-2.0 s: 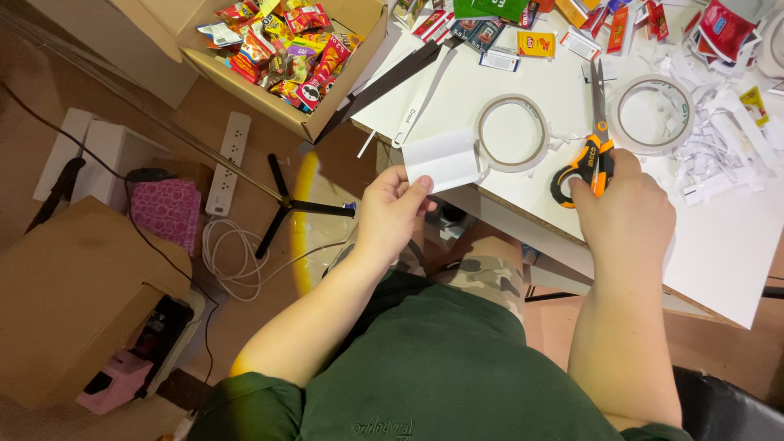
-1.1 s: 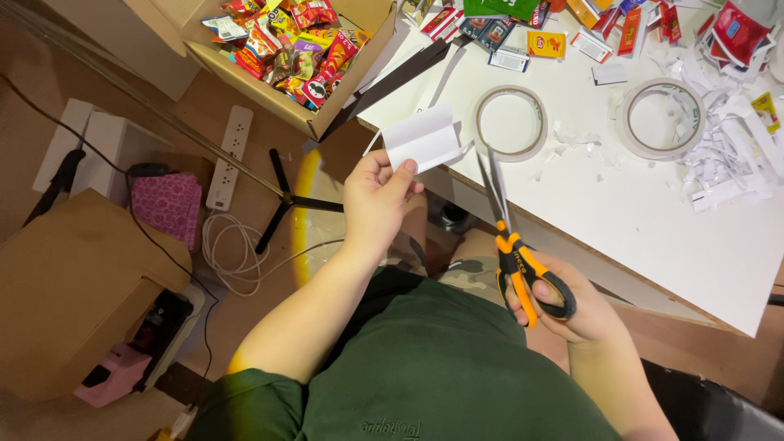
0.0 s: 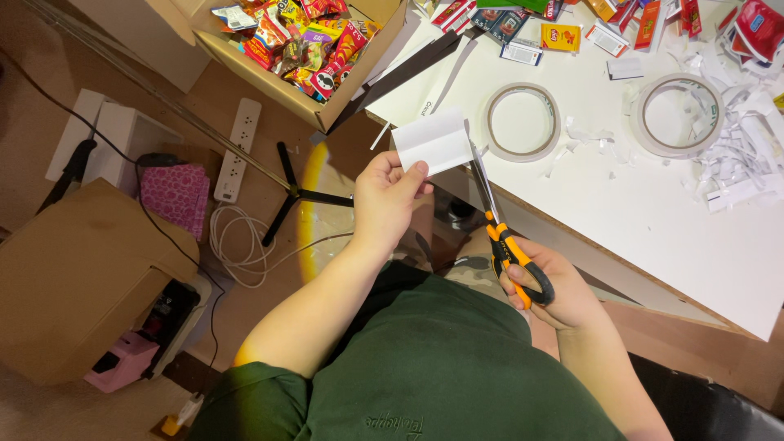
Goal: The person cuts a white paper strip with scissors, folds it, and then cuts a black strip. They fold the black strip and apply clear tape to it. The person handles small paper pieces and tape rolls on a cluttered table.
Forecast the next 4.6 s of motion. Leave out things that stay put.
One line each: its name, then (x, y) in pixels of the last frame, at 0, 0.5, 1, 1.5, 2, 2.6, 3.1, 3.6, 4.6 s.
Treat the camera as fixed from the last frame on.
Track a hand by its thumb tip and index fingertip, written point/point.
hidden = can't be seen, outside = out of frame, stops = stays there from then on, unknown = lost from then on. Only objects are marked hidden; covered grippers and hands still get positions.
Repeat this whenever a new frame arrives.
green M&M's paper wrapper with white back: (432, 143) (433, 146) (433, 146) (435, 146) (434, 147) (435, 147) (438, 149) (444, 154) (467, 124)
orange and black scissors: (495, 225) (495, 226) (493, 227) (494, 226) (495, 225) (494, 225) (494, 225) (492, 227) (488, 255)
left hand: (422, 165)/(419, 159) (423, 167)/(419, 162) (424, 168)/(419, 164) (424, 169)/(419, 164) (423, 169)/(419, 162) (423, 169)/(418, 163) (424, 170)/(420, 162) (420, 173)/(422, 158) (436, 174)/(433, 125)
right hand: (507, 272)/(496, 243) (508, 271)/(496, 243) (508, 270)/(494, 243) (507, 271)/(494, 244) (508, 270)/(495, 243) (506, 269)/(494, 241) (505, 269)/(493, 240) (508, 268)/(490, 245) (491, 307)/(482, 251)

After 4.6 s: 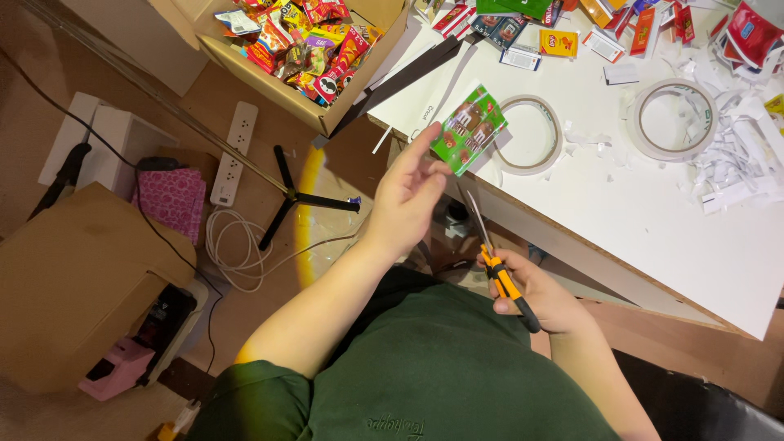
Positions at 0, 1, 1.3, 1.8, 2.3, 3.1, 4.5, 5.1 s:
green M&M's paper wrapper with white back: (468, 129) (488, 202) (464, 181) (450, 163) (456, 168) (462, 172) (467, 177) (469, 178)
orange and black scissors: (489, 257) (576, 166) (557, 175) (464, 245) (470, 245) (475, 245) stops
left hand: (437, 178)/(435, 129) (491, 249)/(455, 171) (472, 209)/(460, 205) (461, 193)/(452, 190) (465, 193)/(455, 192) (466, 199)/(456, 199) (472, 205)/(463, 204) (474, 201)/(462, 202)
right hand: (492, 309)/(482, 254) (502, 220)/(540, 175) (500, 227)/(528, 176) (430, 305)/(454, 219) (433, 293)/(464, 214) (455, 287)/(464, 252) (448, 279)/(457, 248) (454, 292)/(464, 247)

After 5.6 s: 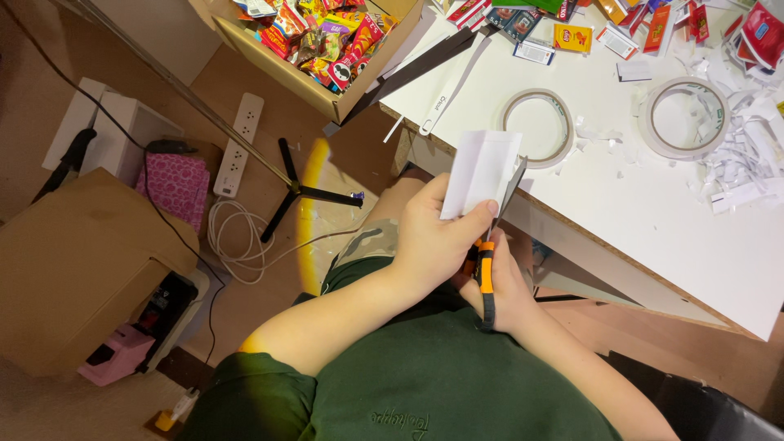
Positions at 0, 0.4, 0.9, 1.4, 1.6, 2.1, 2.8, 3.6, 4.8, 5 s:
green M&M's paper wrapper with white back: (481, 173) (493, 191) (495, 194) (496, 193) (493, 193) (490, 192) (501, 203) (490, 195) (478, 149) (478, 149)
orange and black scissors: (488, 239) (500, 236) (501, 236) (503, 234) (518, 217) (619, 160) stops
left hand: (486, 202)/(476, 198) (496, 220)/(487, 216) (496, 220)/(488, 217) (497, 219)/(488, 220) (498, 222)/(489, 221) (496, 221)/(483, 222) (505, 231)/(491, 230) (496, 226)/(480, 203) (474, 189)/(451, 134) (473, 179)/(447, 137)
right hand: (459, 277)/(471, 237) (459, 264)/(477, 229) (458, 261)/(482, 229) (469, 259)/(489, 233) (479, 247)/(501, 217) (629, 218)/(629, 168) (536, 193)/(534, 197) (577, 163)/(565, 148) (621, 159)/(599, 176) (593, 163)/(600, 179)

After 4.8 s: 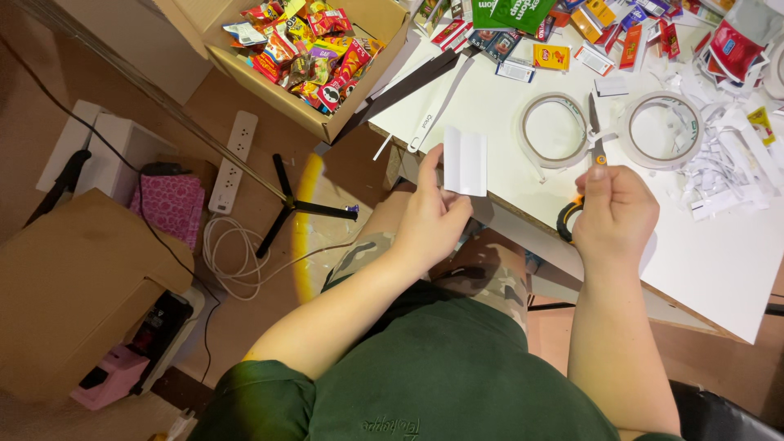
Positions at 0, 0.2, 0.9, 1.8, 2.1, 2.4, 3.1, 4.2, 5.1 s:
green M&M's paper wrapper with white back: (464, 163) (464, 163) (491, 223) (491, 228) (500, 230) (492, 242) (493, 203) (463, 250) (452, 250)
left hand: (461, 202)/(438, 149) (460, 192)/(434, 152) (457, 202)/(471, 187) (467, 217)/(470, 216) (473, 217)/(476, 225) (480, 236)/(478, 239) (458, 221)/(466, 231) (473, 226)/(473, 222) (455, 211)/(451, 210)
right hand: (601, 169)/(582, 185) (575, 173)/(583, 189) (516, 221)/(519, 212) (513, 222)/(555, 185) (531, 215)/(560, 193) (497, 233)/(535, 194) (566, 211)/(566, 166) (476, 245)/(493, 199) (484, 249)/(511, 215)

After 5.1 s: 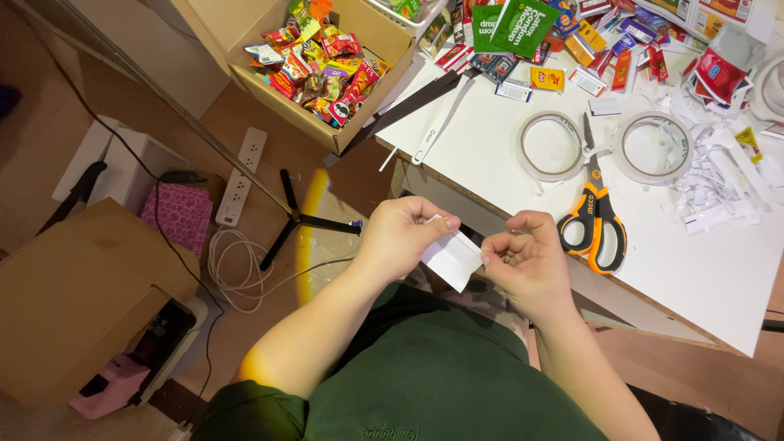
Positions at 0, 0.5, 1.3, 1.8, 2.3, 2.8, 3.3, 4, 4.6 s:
green M&M's paper wrapper with white back: (452, 257) (460, 254) (470, 254) (470, 240) (481, 199) (476, 162) (482, 160) (493, 208) (516, 250)
left hand: (455, 219)/(451, 218) (440, 206)/(451, 218) (445, 236)/(453, 220) (445, 222)/(449, 209) (444, 207)/(453, 189) (467, 188)/(467, 172) (462, 196)/(462, 168) (462, 194)/(463, 186) (474, 236)/(485, 235)
right hand: (483, 257)/(509, 225) (496, 254)/(523, 221) (503, 243)/(522, 216) (531, 230)/(535, 213) (508, 207)/(525, 194) (578, 169)/(582, 168) (586, 200)/(575, 188) (525, 209)/(539, 187) (544, 251)/(541, 274)

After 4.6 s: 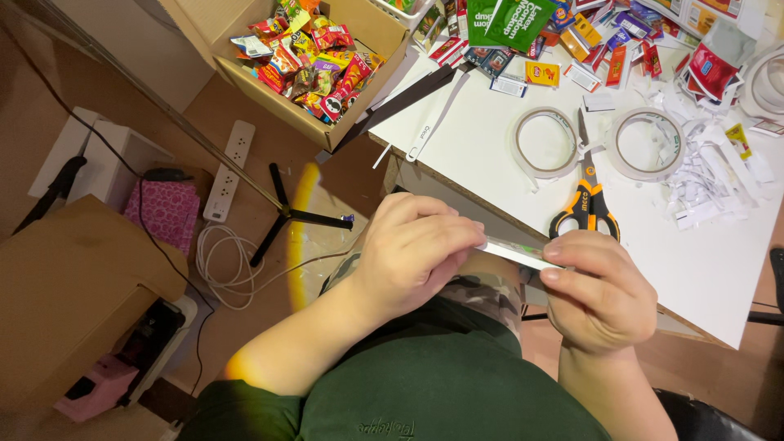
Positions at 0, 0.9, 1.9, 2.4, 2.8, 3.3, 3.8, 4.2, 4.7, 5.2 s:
green M&M's paper wrapper with white back: (514, 252) (487, 258) (498, 207) (503, 220) (496, 210) (471, 185) (502, 201) (491, 196) (474, 177) (484, 156)
left hand: (473, 239)/(483, 238) (467, 228)/(469, 222) (465, 223)/(470, 222) (475, 247)/(477, 248) (465, 239)/(470, 240) (477, 152)/(489, 147) (496, 155)/(509, 150) (475, 151)/(486, 143) (451, 168)/(448, 139) (419, 146)/(401, 113)
right hand: (541, 252)/(539, 276) (517, 259)/(505, 257) (593, 221)/(592, 211) (529, 235)/(523, 236) (579, 221)/(564, 226) (535, 240)/(546, 240) (513, 224)/(515, 225) (509, 218)/(523, 228) (501, 193)/(503, 189) (501, 183)/(512, 178)

